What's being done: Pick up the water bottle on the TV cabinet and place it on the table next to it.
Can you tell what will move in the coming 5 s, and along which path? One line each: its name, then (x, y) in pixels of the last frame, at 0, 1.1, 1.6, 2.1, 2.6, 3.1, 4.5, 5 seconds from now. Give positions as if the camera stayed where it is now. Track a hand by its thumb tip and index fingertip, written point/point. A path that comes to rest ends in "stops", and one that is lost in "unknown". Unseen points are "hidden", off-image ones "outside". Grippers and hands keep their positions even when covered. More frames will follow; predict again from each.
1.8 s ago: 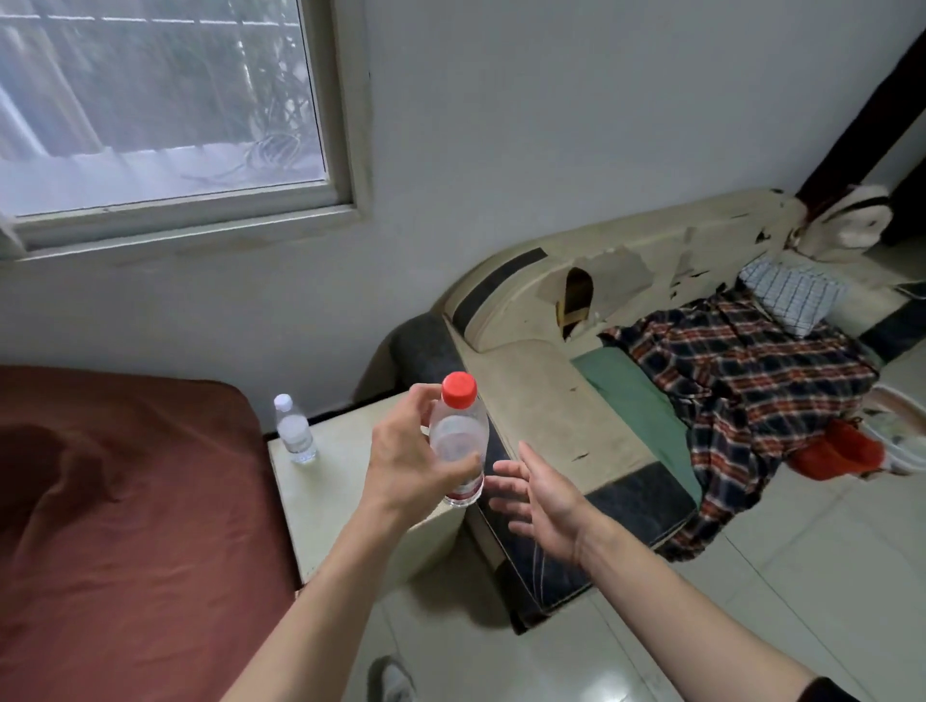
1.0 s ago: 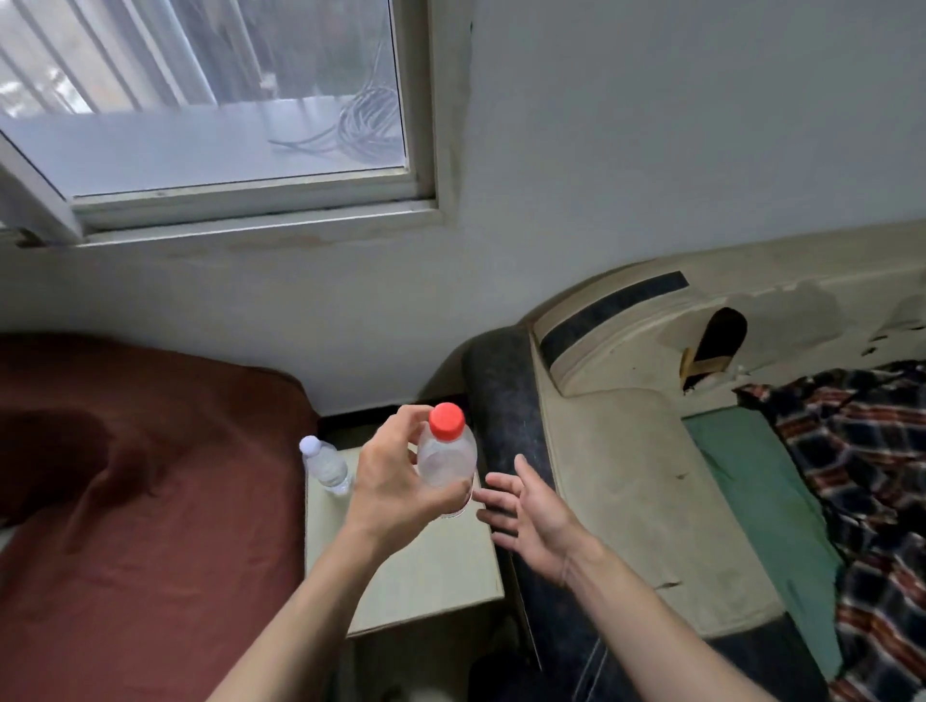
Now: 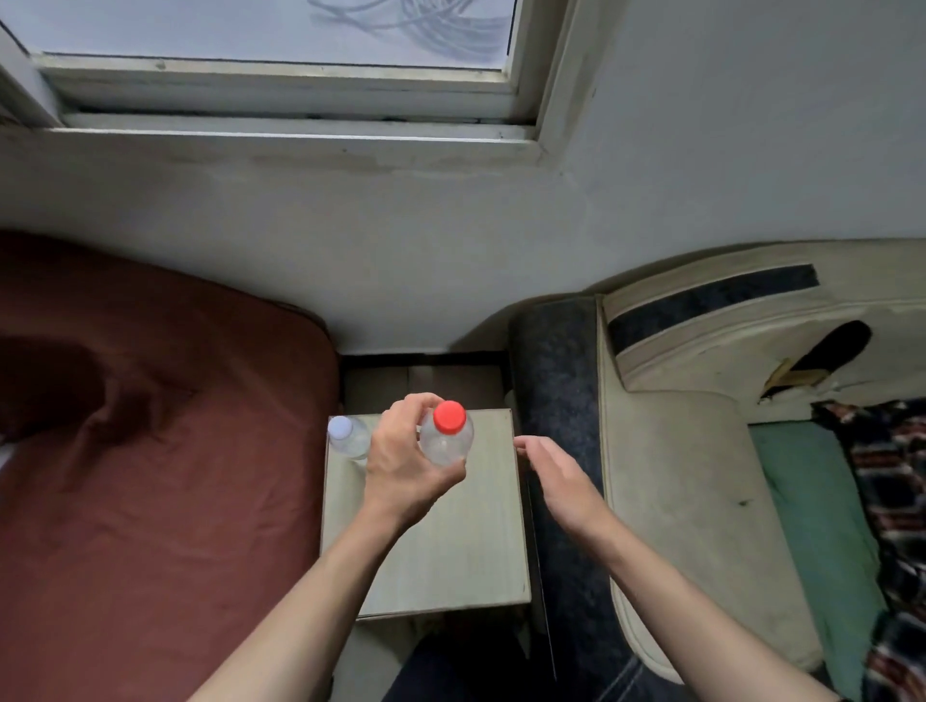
clear water bottle with red cap: (447, 436) (427, 439) (433, 435) (433, 435) (433, 435) (433, 435) hidden hidden
left hand: (461, 453)/(445, 412) (428, 454)/(423, 421) (420, 452)/(422, 412) (429, 453)/(425, 402) (481, 504)/(475, 442) (458, 601)/(437, 504) unknown
right hand: (527, 438)/(505, 445) (511, 471)/(515, 451) (511, 451)/(517, 427) (532, 443)/(537, 394) (561, 500)/(576, 431) (545, 554)/(553, 468) unknown

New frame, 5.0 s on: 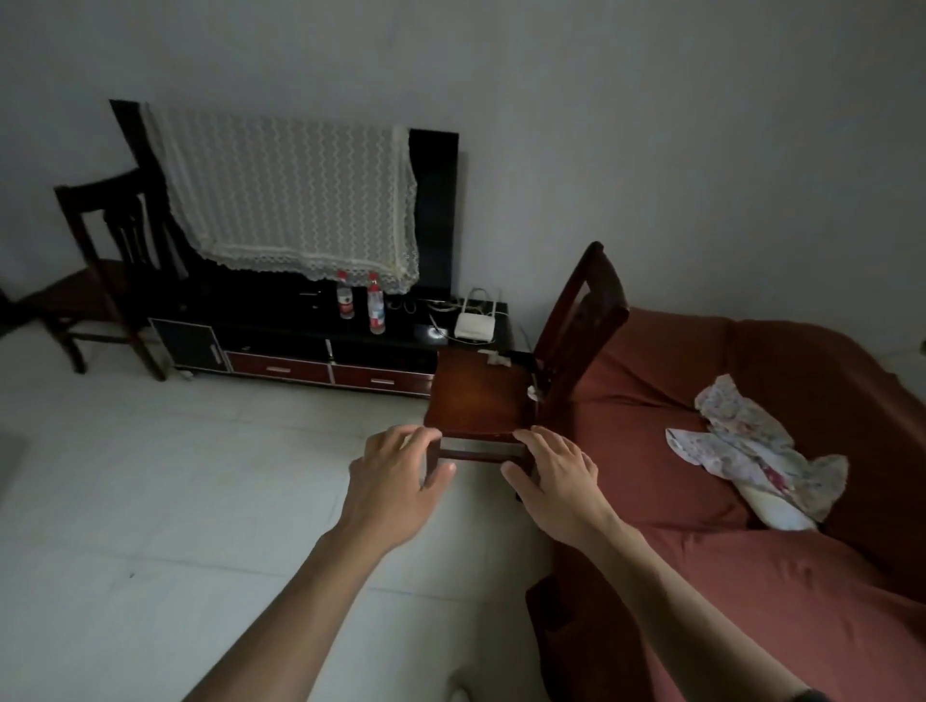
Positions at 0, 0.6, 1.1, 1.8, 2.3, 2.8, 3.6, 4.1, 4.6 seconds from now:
left hand: (450, 459)/(438, 429) (400, 328)/(390, 315) (350, 274)/(345, 266) (334, 253)/(330, 248) (356, 234)/(351, 231) (363, 225)/(361, 230) (354, 242)/(354, 241) (364, 274)/(364, 270) (373, 301)/(376, 291)
right hand: (508, 461)/(515, 427) (452, 328)/(459, 313) (389, 274)/(401, 264) (364, 250)/(375, 246) (384, 228)/(393, 227) (386, 225)/(399, 225) (372, 237)/(386, 240) (380, 261)/(391, 265) (386, 282)/(396, 288)

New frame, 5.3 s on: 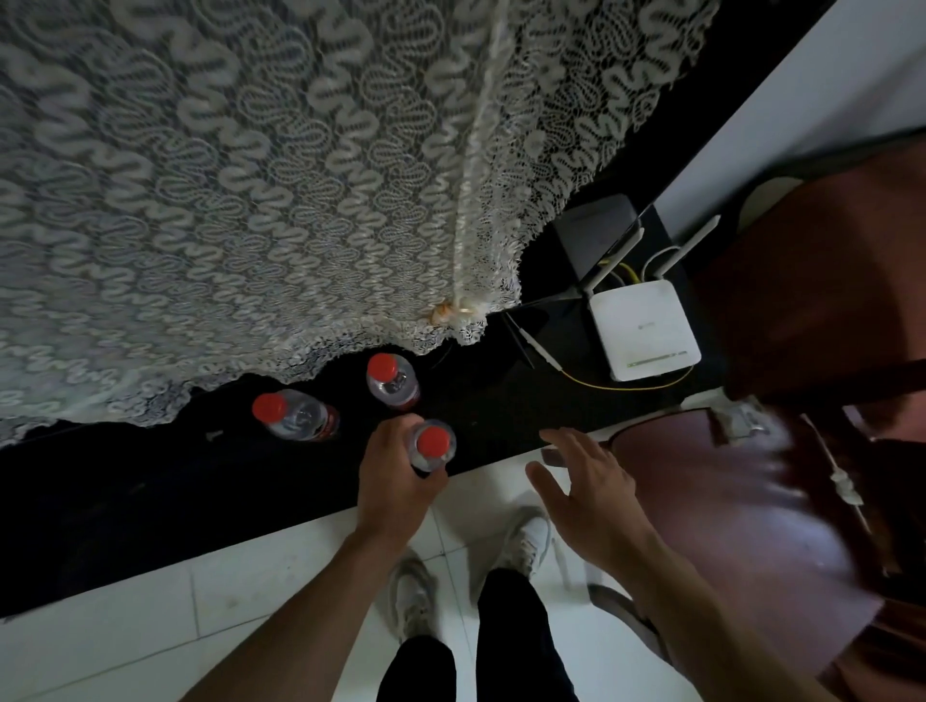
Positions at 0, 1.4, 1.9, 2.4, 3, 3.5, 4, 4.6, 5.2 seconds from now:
clear water bottle with red cap: (431, 446) outside hidden hidden hidden hidden hidden hidden hidden
right hand: (531, 462)/(539, 429) outside unknown

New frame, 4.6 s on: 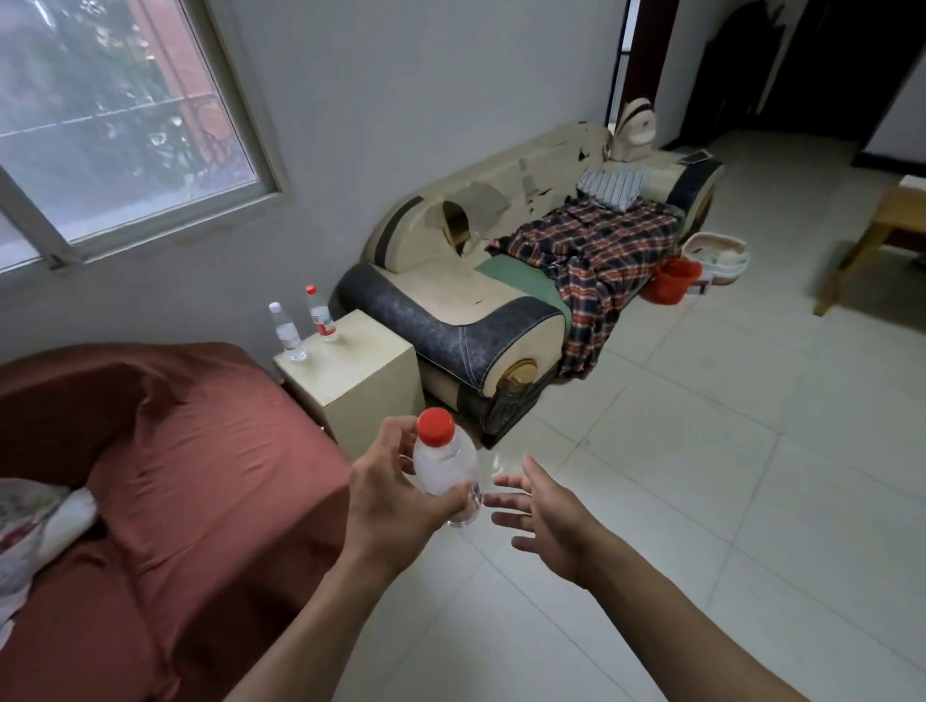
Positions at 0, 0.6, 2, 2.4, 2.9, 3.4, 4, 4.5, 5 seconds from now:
clear water bottle with red cap: (446, 465) (404, 320) (377, 215) (345, 211) (334, 222) (339, 246) (345, 279) (350, 295) (350, 295)
left hand: (475, 485)/(433, 432) (418, 328)/(391, 293) (386, 216)/(370, 196) (355, 209)/(335, 195) (342, 220)/(324, 208) (346, 240)/(333, 233) (353, 272)/(339, 269) (358, 289)/(342, 286) (349, 271)/(330, 273)
right hand: (522, 459)/(489, 484) (464, 327)/(445, 353) (406, 233)/(397, 252) (375, 219)/(370, 239) (359, 225)/(356, 240) (365, 239)/(363, 240) (371, 256)/(368, 257) (370, 265)/(369, 266) (354, 251)/(352, 251)

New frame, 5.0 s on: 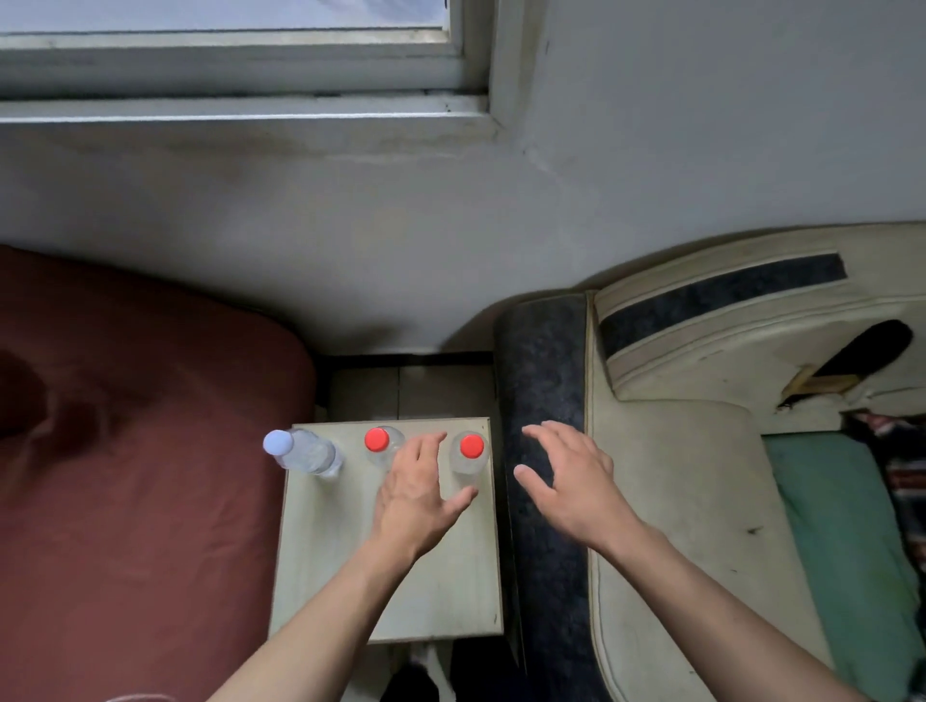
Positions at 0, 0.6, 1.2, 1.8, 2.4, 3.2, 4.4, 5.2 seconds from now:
left hand: (474, 481)/(441, 431) (401, 566)/(371, 467) outside/(236, 690) outside unknown
right hand: (519, 462)/(527, 421) (464, 546)/(493, 466) outside/(434, 673) outside unknown

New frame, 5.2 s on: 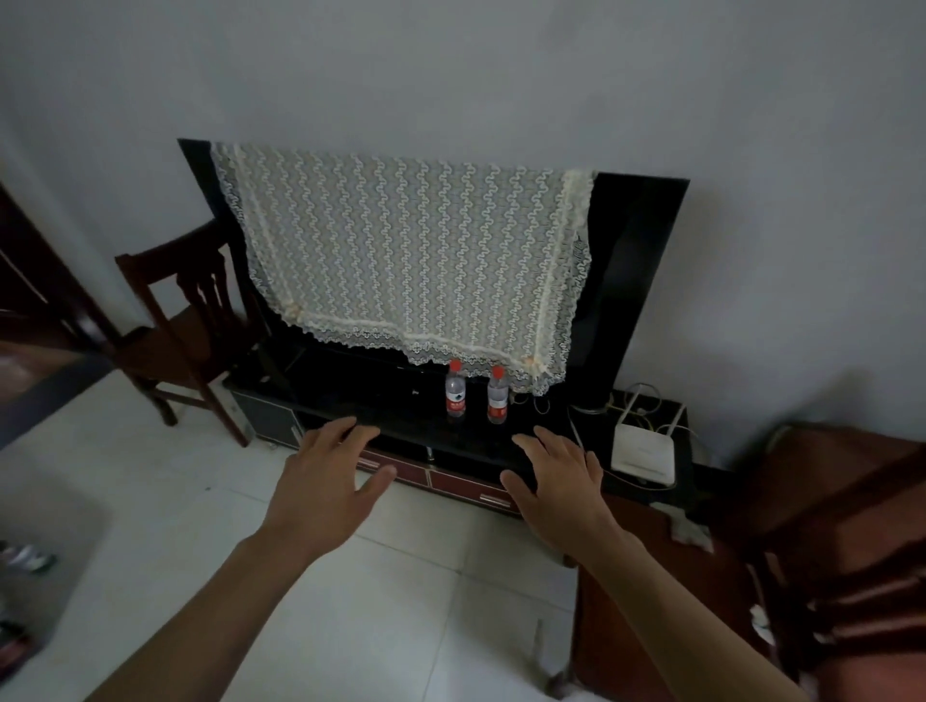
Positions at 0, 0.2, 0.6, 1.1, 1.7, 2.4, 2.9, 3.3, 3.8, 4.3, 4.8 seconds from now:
clear water bottle with red cap: (456, 389) (456, 389) (456, 389) (456, 389) (456, 389) (456, 389) (456, 389) (455, 390) (452, 397) (451, 379) (445, 355)
left hand: (393, 465)/(374, 429) (404, 444)/(391, 413) (391, 393)/(386, 372) (363, 354)/(365, 341) (429, 316)/(431, 310) (433, 337)/(436, 336) (437, 366)/(443, 359) (448, 386)/(456, 370) (447, 391)/(454, 377) (442, 371)/(451, 352) (419, 346)/(435, 321)
right hand: (505, 466)/(517, 428) (499, 445)/(512, 414) (467, 390)/(487, 371) (425, 355)/(447, 342) (465, 337)/(483, 334) (451, 343)/(472, 345) (447, 370)/(468, 374) (448, 386)/(467, 391) (453, 394)/(471, 400) (451, 381)/(470, 391) (430, 400)/(436, 404)

